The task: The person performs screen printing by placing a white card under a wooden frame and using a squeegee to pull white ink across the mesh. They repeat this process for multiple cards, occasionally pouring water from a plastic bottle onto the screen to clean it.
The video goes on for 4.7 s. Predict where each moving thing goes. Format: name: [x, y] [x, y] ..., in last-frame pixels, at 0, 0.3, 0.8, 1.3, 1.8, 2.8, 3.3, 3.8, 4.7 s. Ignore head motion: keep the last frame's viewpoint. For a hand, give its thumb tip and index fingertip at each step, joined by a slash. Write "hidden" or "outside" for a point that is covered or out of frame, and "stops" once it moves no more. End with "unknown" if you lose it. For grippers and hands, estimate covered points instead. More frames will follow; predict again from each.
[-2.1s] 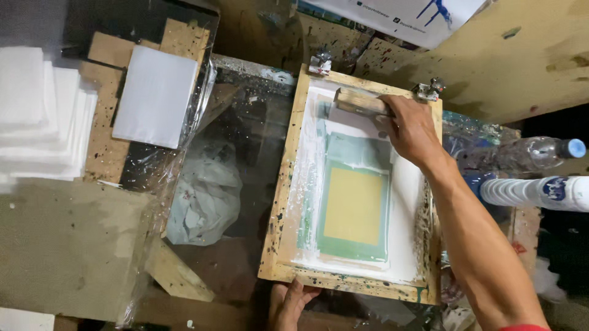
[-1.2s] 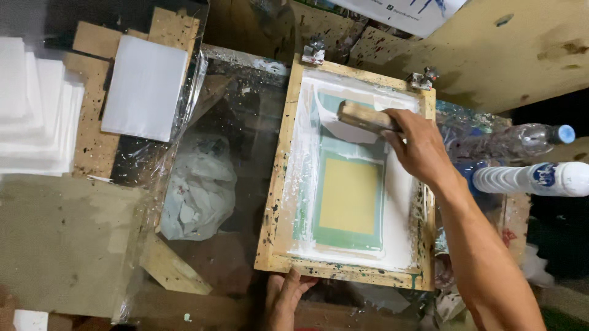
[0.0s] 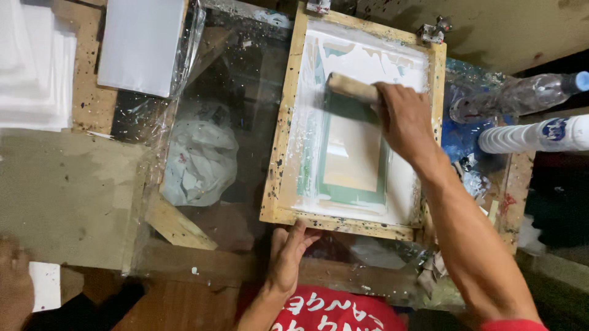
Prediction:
wooden squeegee: [362, 92] [361, 145] [343, 184] [356, 99] [345, 168] [462, 156] [571, 53] outside [476, 46]
wooden screen printing frame: [357, 122] [354, 124] [353, 124] [352, 125] [355, 124] [382, 115] [424, 69] [449, 59] [404, 86]
white card in clear sleeve: hidden hidden hidden hidden hidden hidden [344, 154] [340, 164] [194, 179]
left hand: [302, 227]/[296, 256] [306, 229]/[304, 234] [304, 228]/[296, 230] [304, 227]/[299, 232] [305, 226]/[300, 231] [321, 223]/[330, 210] [323, 114]/[321, 108] [278, 101]/[272, 96] [97, 215]/[100, 212]
right hand: [375, 109]/[374, 97] [384, 163]/[378, 143] [358, 196]/[348, 170] [364, 125]/[358, 92] [357, 184]/[346, 158] [467, 176]/[484, 159] [521, 110]/[549, 68] [558, 68]/outside [473, 154]/[476, 131]

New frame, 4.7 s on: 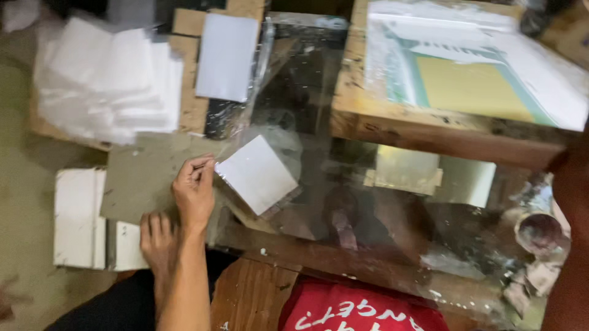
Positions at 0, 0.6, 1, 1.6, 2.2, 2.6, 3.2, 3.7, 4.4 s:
wooden squeegee: [561, 23] [443, 145] [415, 64] [408, 200] [415, 80] [396, 180] [408, 98] [398, 180] [409, 97]
wooden screen printing frame: [469, 78] [423, 122] [416, 125] [416, 120] [414, 120] [412, 122] stops
white card in clear sleeve: [258, 175] [229, 190] [229, 190] hidden hidden hidden hidden hidden hidden
left hand: [187, 198]/[189, 197] [365, 247]/[334, 226] [365, 243]/[347, 242] [365, 238]/[350, 238] [364, 235]/[345, 240] [358, 225]/[349, 230] [360, 224]/[352, 231] [365, 223]/[358, 229] [361, 231]/[348, 239]
right hand: [564, 148]/[567, 122] [459, 161]/[461, 138] [428, 81]/[419, 63] [423, 213]/[413, 190] [425, 101]/[419, 73] [416, 195]/[401, 166] [414, 115]/[411, 85] [412, 200]/[397, 169] [421, 117]/[414, 84]

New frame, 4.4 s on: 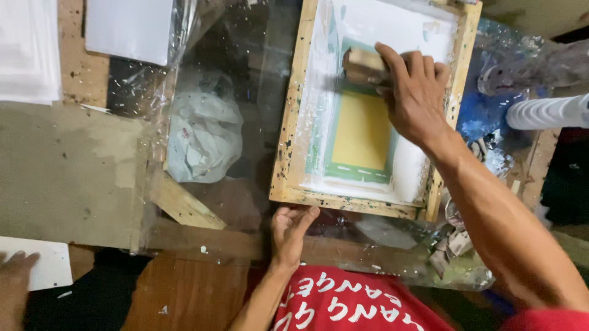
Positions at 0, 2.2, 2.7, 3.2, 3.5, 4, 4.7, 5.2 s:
wooden squeegee: [375, 68] [473, 84] [410, 130] [388, 32] [366, 155] [365, 165] [360, 157] [362, 116]
wooden screen printing frame: [375, 101] [415, 81] [387, 100] [382, 95] [379, 92] [380, 96] stops
left hand: [318, 215]/[304, 224] [99, 175]/[86, 167] [150, 160]/[157, 165] [322, 226]/[305, 216] [319, 223]/[297, 224] [323, 222]/[302, 221] [313, 206]/[305, 200] [318, 204]/[306, 201]
right hand: [385, 92]/[383, 53] [468, 147]/[465, 147] [430, 148]/[428, 120] [402, 53]/[394, 32] [381, 162]/[376, 141] [379, 177]/[377, 150] [380, 174]/[369, 143] [372, 138]/[366, 103]

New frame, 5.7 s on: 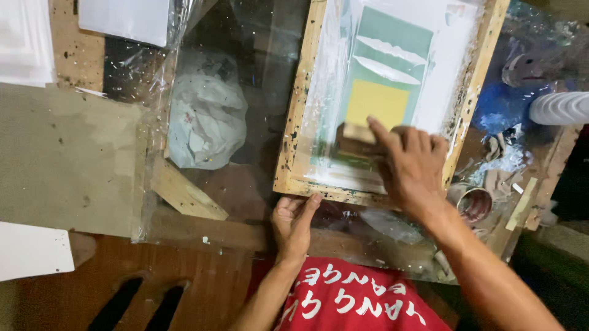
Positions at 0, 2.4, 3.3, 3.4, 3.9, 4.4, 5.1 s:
wooden squeegee: [368, 143] outside [420, 102] [420, 46] [384, 106] [371, 186] [379, 133]
wooden screen printing frame: [388, 90] [516, 30] [393, 94] [394, 89] stops
white card in clear sleeve: hidden [362, 146] [193, 162] [193, 162] hidden hidden hidden
left hand: [323, 200]/[312, 195] [324, 128]/[320, 127] [317, 221]/[295, 218] [319, 223]/[295, 219] [326, 219]/[307, 204] [331, 219]/[311, 207] [321, 206]/[311, 202]
right hand: [381, 158]/[376, 123] outside [442, 117]/[439, 92] [435, 65]/[433, 43] [401, 123]/[394, 96] [395, 197]/[380, 173] [395, 151]/[387, 117]

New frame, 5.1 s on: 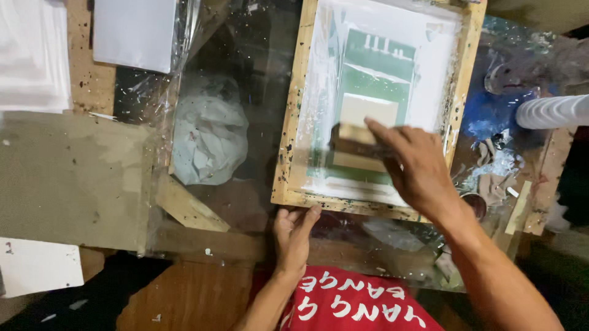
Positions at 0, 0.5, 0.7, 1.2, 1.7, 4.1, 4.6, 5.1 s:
wooden squeegee: [365, 143] [354, 151] [361, 116] [356, 156] [366, 107] hidden hidden outside
wooden screen printing frame: [377, 101] [374, 105] [374, 106] [373, 106] [373, 106] [425, 56] [438, 58] [460, 62]
white card in clear sleeve: hidden hidden hidden hidden hidden [355, 152] [351, 158] [255, 163]
left hand: [317, 214]/[307, 212] [316, 214]/[308, 207] [317, 215]/[308, 209] [322, 211]/[309, 206] [321, 213]/[310, 210] [307, 85]/[316, 82] [296, 95]/[304, 86] [203, 129]/[204, 129]
right hand: [382, 159]/[371, 128] [377, 160]/[356, 139] [375, 131]/[365, 105] [370, 171]/[360, 140] [380, 125]/[369, 95] outside unknown

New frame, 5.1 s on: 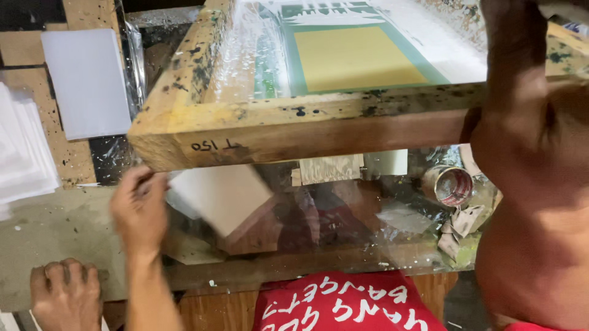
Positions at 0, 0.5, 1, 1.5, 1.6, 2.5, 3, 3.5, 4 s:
wooden squeegee: [563, 9] [387, 175] [300, 11] [319, 152] [324, 185] [304, 78] [316, 172] [306, 77] [320, 165]
wooden screen printing frame: [354, 64] [341, 108] [326, 107] stops
white card in clear sleeve: [221, 196] [178, 218] [178, 218] hidden hidden hidden hidden hidden hidden
left hand: [163, 179]/[164, 179] [131, 234]/[128, 211] [310, 250]/[303, 234] [303, 242]/[292, 242] [303, 239]/[291, 238] [299, 231]/[294, 226] [297, 227]/[294, 227] [298, 227]/[295, 230] [303, 222]/[297, 223]
right hand: [508, 68]/outside [419, 175]/[416, 163] [325, 35]/[307, 12] [338, 154]/[322, 141] [344, 187]/[327, 171] [329, 91]/[307, 70] [340, 181]/[315, 163] [329, 99]/[304, 68] [339, 182]/[319, 159]

